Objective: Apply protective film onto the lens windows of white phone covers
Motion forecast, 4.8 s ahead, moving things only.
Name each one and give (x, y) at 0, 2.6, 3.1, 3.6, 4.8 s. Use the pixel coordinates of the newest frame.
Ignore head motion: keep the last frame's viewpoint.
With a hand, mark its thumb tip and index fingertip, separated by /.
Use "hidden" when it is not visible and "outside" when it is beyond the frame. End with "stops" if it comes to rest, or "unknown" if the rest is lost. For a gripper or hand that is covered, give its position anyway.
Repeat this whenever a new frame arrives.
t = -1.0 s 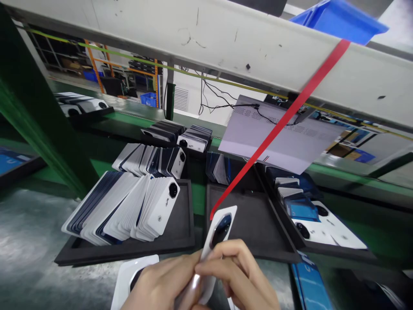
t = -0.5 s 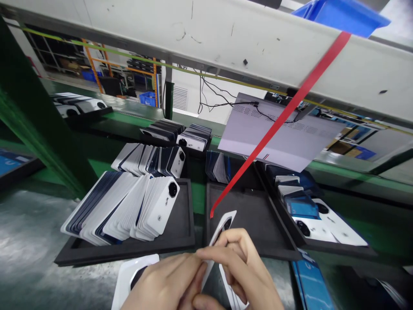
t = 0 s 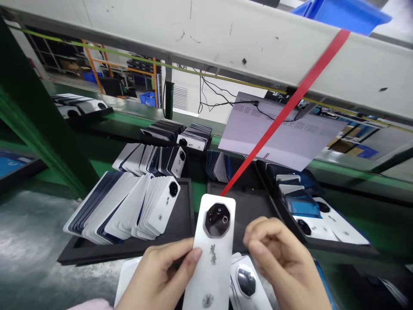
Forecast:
white phone cover: (212, 257) (261, 282) outside (242, 297) (242, 297)
white phone cover: (127, 281) (127, 281) (127, 281) outside hidden
right hand: (247, 236)/(250, 251) (260, 253)/(251, 248) (257, 266)/(263, 265) (156, 306)/outside (208, 260)/(214, 240)

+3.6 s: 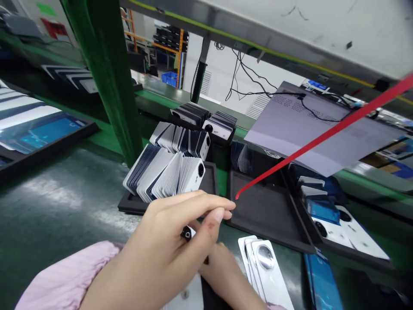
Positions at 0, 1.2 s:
white phone cover: (187, 280) (310, 227)
left hand: (216, 211)/(237, 212) (249, 224)/(242, 243)
right hand: (188, 256)/(196, 262) (253, 230)/(262, 216)

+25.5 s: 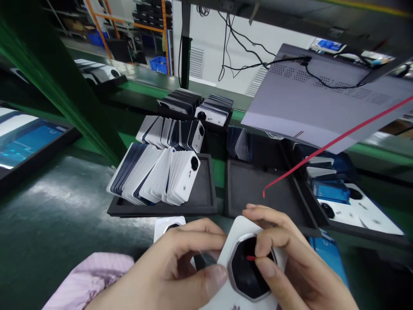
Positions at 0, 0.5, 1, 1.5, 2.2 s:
white phone cover: (240, 282) (237, 284) (230, 286) (221, 287) (224, 289)
small red tape piece: (251, 257) (242, 258) (236, 256) (229, 257) (231, 255)
left hand: (234, 267)/(254, 266) (218, 286)/(252, 268) (221, 269)/(244, 256) (211, 274)/(243, 276) (214, 275)/(239, 277)
right hand: (258, 251)/(256, 258) (247, 251)/(246, 258) (244, 244)/(242, 256) (236, 248)/(233, 256) (237, 247)/(235, 256)

